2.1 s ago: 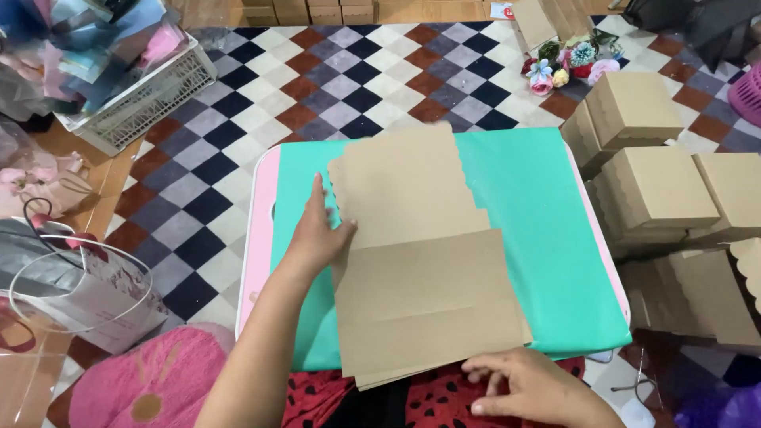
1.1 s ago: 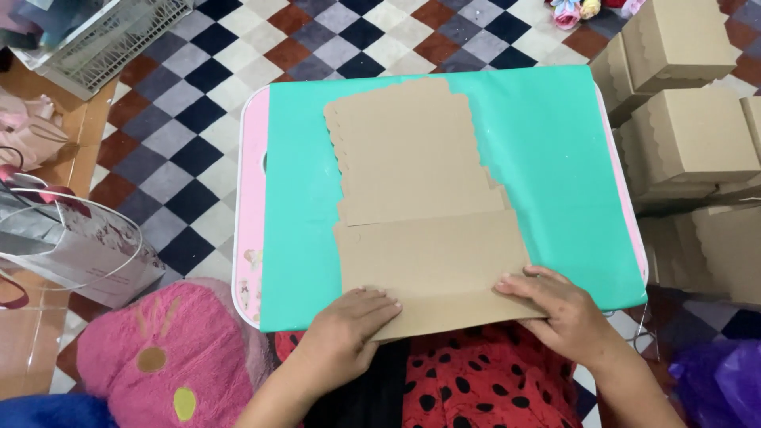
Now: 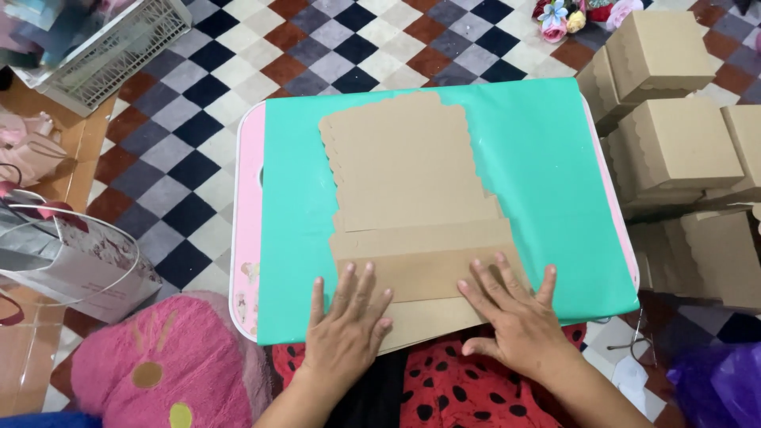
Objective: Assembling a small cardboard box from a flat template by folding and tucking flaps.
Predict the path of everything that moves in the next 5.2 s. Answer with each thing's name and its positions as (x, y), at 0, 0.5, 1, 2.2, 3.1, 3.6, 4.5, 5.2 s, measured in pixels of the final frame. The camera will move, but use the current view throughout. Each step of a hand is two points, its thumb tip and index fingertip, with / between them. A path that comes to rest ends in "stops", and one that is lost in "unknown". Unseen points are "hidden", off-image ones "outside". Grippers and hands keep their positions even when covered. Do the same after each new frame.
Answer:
scalloped brown cardboard box template: (416, 224) (416, 224) (449, 250) (432, 263) (418, 245) (428, 227) (429, 226) (433, 233)
left hand: (392, 320)/(392, 288) (367, 317)/(321, 254) (340, 304)/(357, 277) (358, 369)/(382, 317) (364, 271)/(304, 225) (363, 246)/(321, 203) (427, 326)/(398, 260) (380, 306)/(357, 259)
right hand: (460, 349)/(461, 281) (488, 300)/(509, 228) (557, 359)/(548, 351) (543, 293)/(537, 244) (490, 277)/(527, 219) (482, 254)/(527, 198) (430, 339)/(441, 266) (516, 268)/(559, 218)

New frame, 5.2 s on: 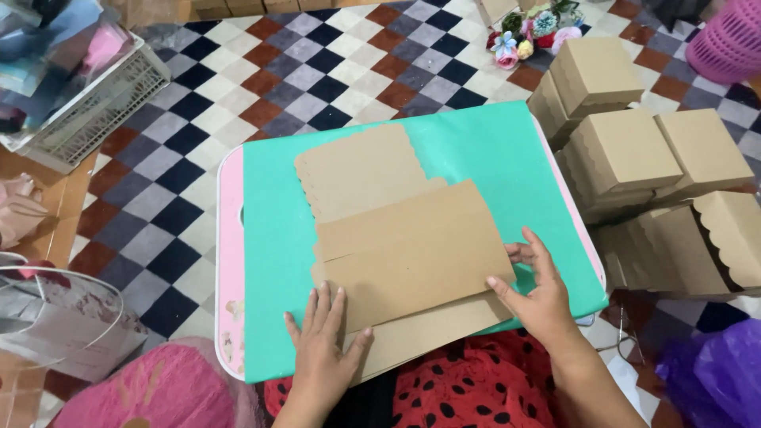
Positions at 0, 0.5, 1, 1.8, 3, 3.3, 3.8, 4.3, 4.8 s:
scalloped brown cardboard box template: (411, 256) (436, 288) (439, 324) (406, 229) (396, 225) (395, 229) (394, 230) (412, 258) (421, 308)
left hand: (368, 332)/(342, 288) (353, 344)/(338, 306) (367, 349)/(378, 334) (353, 288)/(306, 260) (438, 357)/(408, 291) (438, 359)/(407, 291) (371, 334)/(353, 307) (360, 328)/(327, 300) (340, 324)/(326, 292)
right hand: (492, 281)/(525, 229) (541, 307)/(542, 285) (513, 335)/(497, 289) (476, 265)/(492, 237) (417, 340)/(412, 278) (414, 349)/(411, 285) (474, 300)/(468, 262) (496, 306)/(526, 257) (481, 356)/(509, 275)

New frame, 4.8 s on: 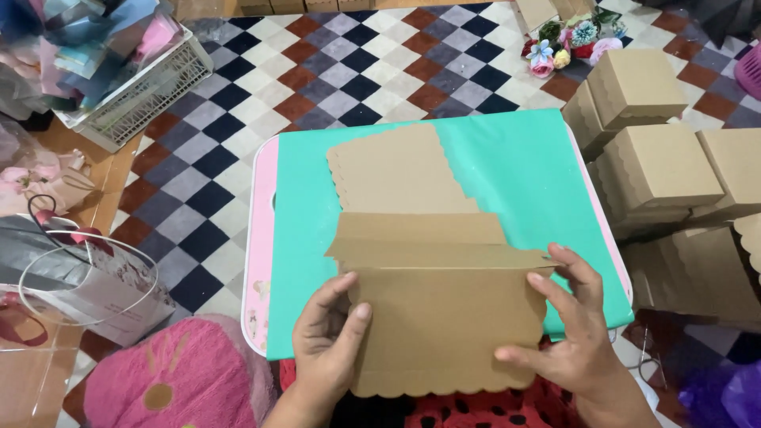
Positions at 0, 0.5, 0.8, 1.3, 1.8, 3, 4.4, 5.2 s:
scalloped brown cardboard box template: (442, 303) (414, 308) (419, 258) (418, 256) (423, 223) (425, 222) (390, 264) (393, 271)
left hand: (362, 312)/(351, 279) outside/(460, 313) (464, 331)/(503, 285) (402, 330)/(439, 318) (410, 331)/(399, 314) (369, 316)/(389, 308) (431, 321)/(433, 310) (432, 316)/(442, 312)
right hand: (499, 357)/(534, 278) (454, 363)/(465, 308) (445, 303)/(451, 272) (540, 294)/(531, 304) (464, 331)/(468, 313) (503, 307)/(473, 315) (489, 320)/(490, 318) (506, 312)/(505, 297)

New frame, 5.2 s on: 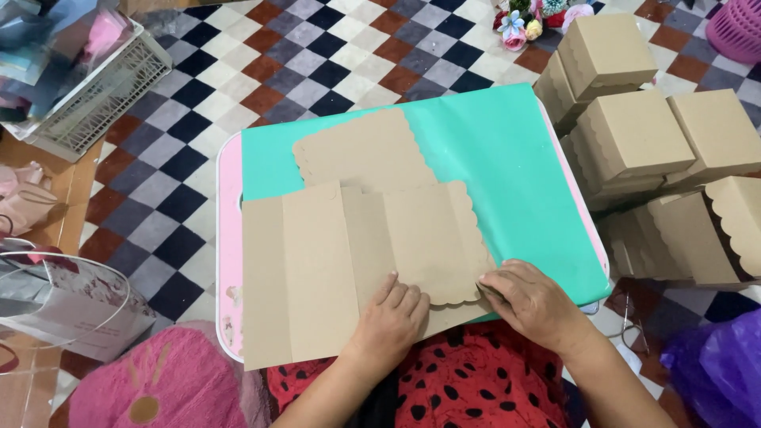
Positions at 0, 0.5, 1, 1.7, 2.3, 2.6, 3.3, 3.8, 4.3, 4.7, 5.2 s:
scalloped brown cardboard box template: (369, 262) (366, 262) (366, 256) (369, 254) (381, 255) (404, 258) (404, 263) (400, 246) (406, 237) stops
left hand: (412, 303)/(421, 299) (411, 302)/(420, 301) (410, 284)/(412, 288) (412, 315)/(413, 287) (406, 368)/(387, 297) (395, 363)/(397, 311) (384, 345)/(383, 329) (373, 295)/(369, 281) (390, 319)/(382, 287) (409, 341)/(389, 290) (349, 334)/(333, 305)
right hand: (485, 294)/(482, 278) (478, 271)/(474, 270) (453, 279)/(456, 273) (482, 277)/(457, 285) (475, 273)/(472, 279) (486, 313)/(486, 269) (439, 329)/(420, 321) (427, 295)/(417, 270) (429, 276)/(414, 280) (417, 297)/(395, 294) (421, 286)/(400, 293)

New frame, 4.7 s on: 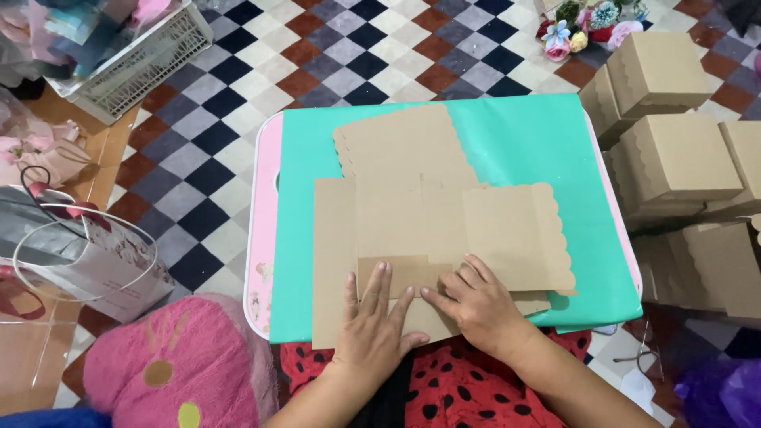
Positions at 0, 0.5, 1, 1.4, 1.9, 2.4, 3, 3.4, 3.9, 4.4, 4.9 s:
scalloped brown cardboard box template: (440, 238) (441, 239) (440, 231) (452, 222) (458, 220) (457, 217) (468, 219) (334, 201) (406, 230) (392, 253) (377, 263)
left hand: (429, 340)/(414, 288) (372, 326)/(358, 295) (318, 321)/(345, 310) (397, 311)/(395, 290) (381, 269)/(375, 249) (360, 238)/(333, 205) (367, 210)/(376, 201) (277, 275)/(260, 252) (393, 312)/(404, 300) (396, 306)/(417, 289) (402, 313)/(413, 289)
right hand: (444, 298)/(421, 291) (449, 287)/(427, 291) (468, 278)/(461, 254) (471, 316)/(487, 294) (403, 344)/(401, 304) (398, 350)/(401, 302) (411, 339)/(404, 317) (436, 339)/(436, 328) (519, 255)/(497, 264) (504, 261)/(494, 243) (507, 292)/(485, 281)

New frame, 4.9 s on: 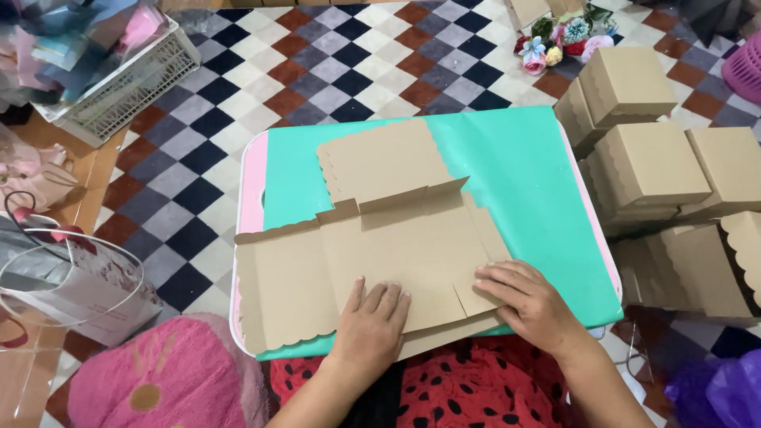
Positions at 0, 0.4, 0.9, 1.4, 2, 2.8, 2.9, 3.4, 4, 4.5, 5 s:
scalloped brown cardboard box template: (369, 271) (370, 278) (367, 281) (368, 281) (366, 277) (365, 251) stops
left hand: (395, 320)/(405, 295) (393, 335)/(407, 308) (386, 329)/(411, 310) (397, 318)/(411, 312) (395, 324)/(407, 306) (401, 296)/(353, 256) (397, 288)/(357, 251) (397, 287)/(362, 239) (396, 285)/(367, 242) (326, 344)/(317, 290) (329, 339)/(324, 291)
right hand: (497, 295)/(475, 284) (481, 290)/(481, 247) (468, 278)/(478, 230) (504, 269)/(482, 278) (465, 318)/(437, 289) (440, 280)/(446, 238) (437, 278)/(445, 236) (413, 335)/(409, 289) (438, 328)/(447, 283) (452, 286)/(446, 277) (508, 272)/(474, 256)

